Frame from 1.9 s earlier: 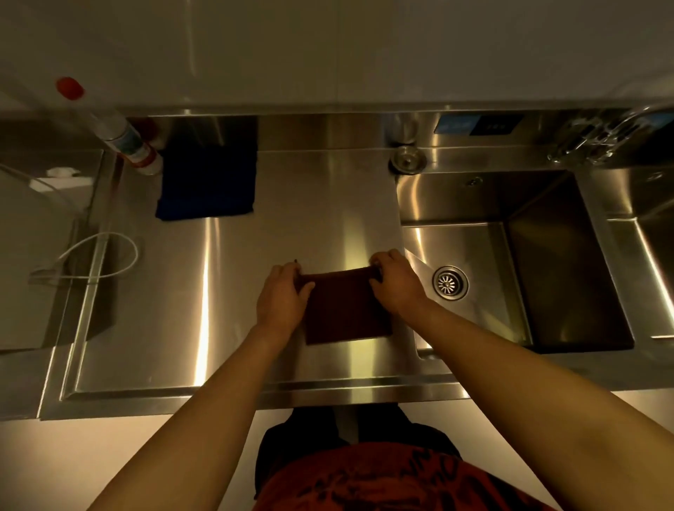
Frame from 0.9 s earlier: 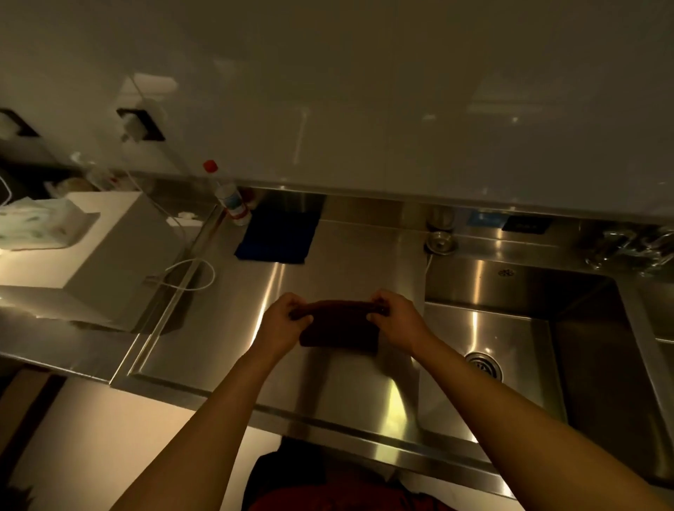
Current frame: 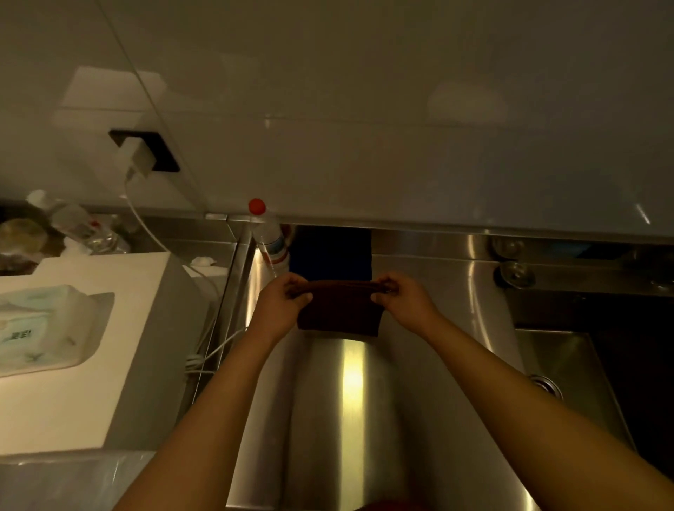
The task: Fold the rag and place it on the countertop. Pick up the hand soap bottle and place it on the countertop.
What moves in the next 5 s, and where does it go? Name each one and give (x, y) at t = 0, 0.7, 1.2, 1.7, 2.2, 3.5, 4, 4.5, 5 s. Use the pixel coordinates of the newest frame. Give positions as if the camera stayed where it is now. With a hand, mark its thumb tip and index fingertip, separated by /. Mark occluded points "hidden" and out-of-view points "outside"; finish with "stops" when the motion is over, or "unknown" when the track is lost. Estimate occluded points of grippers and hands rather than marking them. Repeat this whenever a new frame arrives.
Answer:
dark red folded rag: (340, 308) (322, 252) (321, 253) (316, 261) (316, 261) hidden hidden hidden hidden
left hand: (309, 297)/(307, 285) (305, 254)/(304, 245) (311, 290)/(316, 274) (309, 305)/(311, 285) (367, 271)/(369, 246) unknown
right hand: (374, 299)/(373, 286) (355, 258)/(354, 248) (345, 282)/(343, 263) (371, 281)/(363, 259) (471, 281)/(475, 244) unknown

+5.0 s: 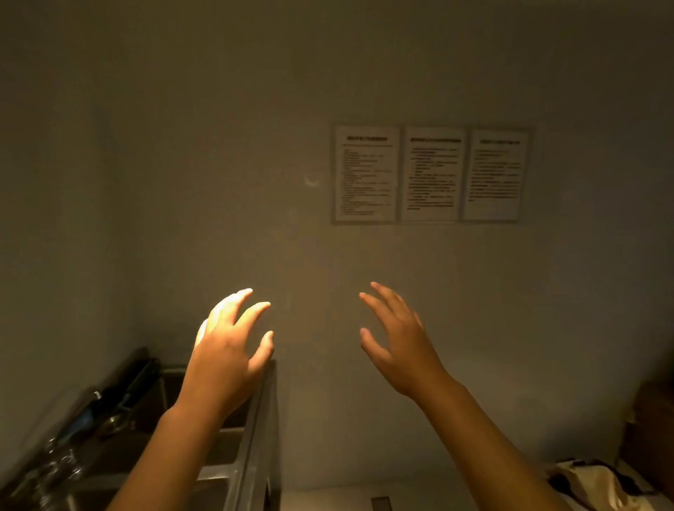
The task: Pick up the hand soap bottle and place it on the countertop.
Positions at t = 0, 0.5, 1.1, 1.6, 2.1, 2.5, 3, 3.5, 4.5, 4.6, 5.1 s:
left hand: (270, 335)/(266, 307) (22, 420)/(14, 390) outside outside outside outside outside outside (2, 420)/outside (0, 428)/outside outside
right hand: (363, 329)/(362, 295) (162, 367)/(156, 336) (65, 402)/(41, 379) (57, 443)/(26, 426) (10, 483)/outside outside outside outside outside outside outside

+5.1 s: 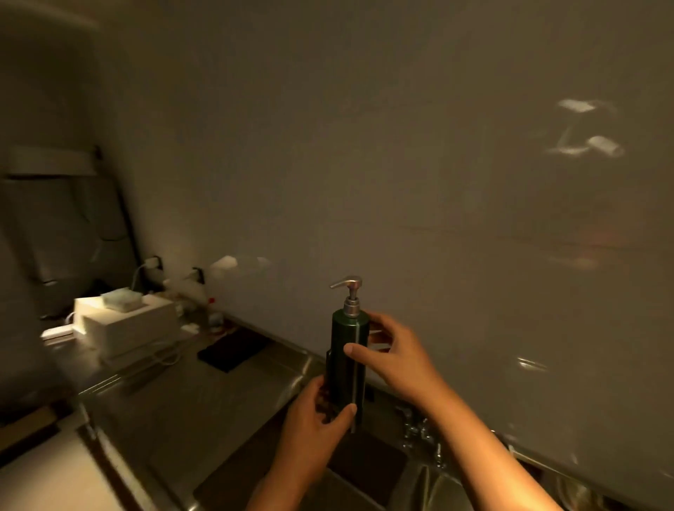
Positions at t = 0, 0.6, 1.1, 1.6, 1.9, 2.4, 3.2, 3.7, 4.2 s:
dark green pump soap bottle: (348, 358) outside outside outside outside outside (30, 302) (144, 297) (195, 303)
left hand: (354, 404)/(341, 374) outside outside outside outside outside (30, 328)/(29, 310) (142, 319)/(153, 302) (194, 326)/(203, 314)
right hand: (347, 346)/(357, 312) outside outside outside outside outside (12, 290)/(32, 273) (134, 288)/(150, 274) (188, 298)/(200, 286)

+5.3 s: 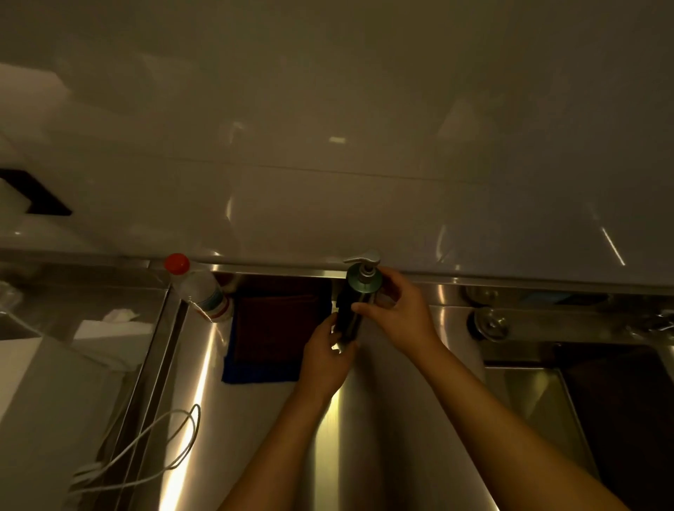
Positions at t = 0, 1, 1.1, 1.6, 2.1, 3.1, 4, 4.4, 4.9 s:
dark green pump soap bottle: (357, 300) (351, 289) (352, 289) (347, 294) (381, 328) hidden hidden hidden hidden
left hand: (354, 345)/(342, 312) (349, 337)/(334, 300) (349, 338)/(335, 300) (343, 323)/(328, 292) (512, 374)/(512, 331) unknown
right hand: (361, 314)/(371, 277) (351, 306)/(364, 273) (352, 308)/(365, 275) (368, 313)/(396, 267) (600, 396)/(669, 342) unknown

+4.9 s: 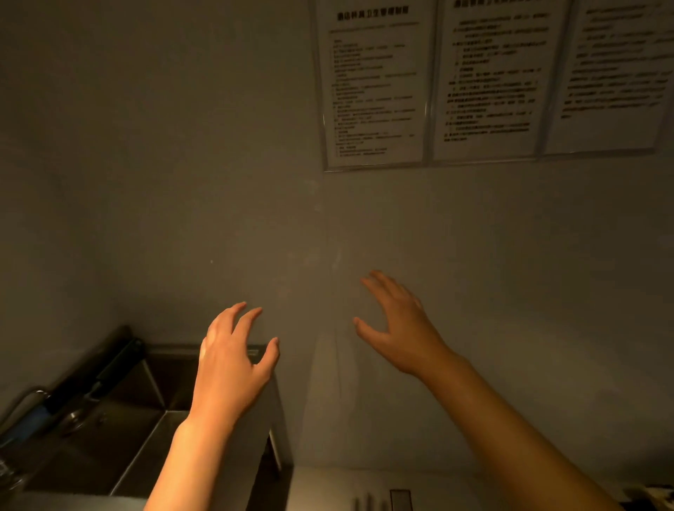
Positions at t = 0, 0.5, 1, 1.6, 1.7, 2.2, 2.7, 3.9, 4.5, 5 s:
dark green pump soap bottle: (118, 368) (118, 368) (118, 368) (118, 368) (118, 368) (118, 368) (118, 368) (122, 361) (73, 324) (3, 303)
left hand: (275, 338)/(259, 308) (223, 352)/(201, 329) (120, 346)/(97, 331) (29, 395)/(2, 388) (26, 399)/outside (43, 368)/(17, 371) (91, 373)/(68, 374) (97, 406)/(79, 412) (73, 367)/(51, 365) (36, 328)/outside
right hand: (358, 319)/(364, 276) (302, 305)/(300, 273) (191, 301)/(189, 276) (95, 332)/(91, 311) (94, 341)/(83, 317) (102, 334)/(79, 316) (121, 349)/(95, 341) (120, 374)/(104, 369) (66, 333)/(62, 316) outside

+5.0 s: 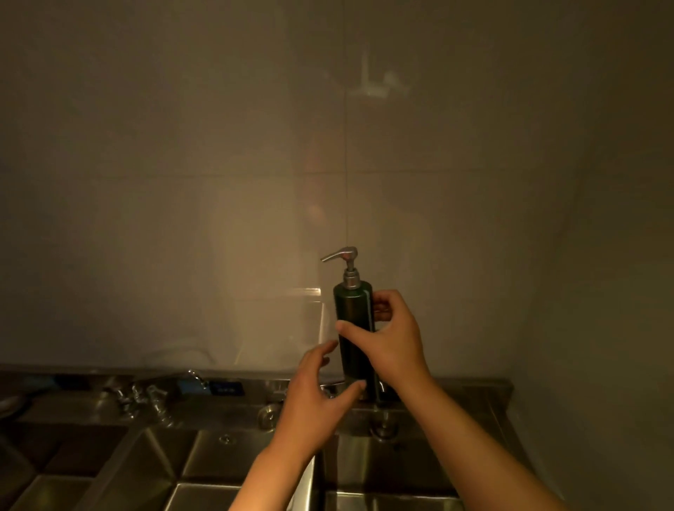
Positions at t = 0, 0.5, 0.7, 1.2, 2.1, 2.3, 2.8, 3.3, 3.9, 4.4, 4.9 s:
dark green pump soap bottle: (356, 333) (284, 364) (231, 383) outside hidden hidden outside outside hidden outside outside
left hand: (362, 383)/(337, 336) (300, 405)/(280, 367) (250, 426)/(232, 388) outside unknown
right hand: (340, 326)/(365, 299) (267, 353)/(289, 317) (221, 365)/(231, 330) outside unknown

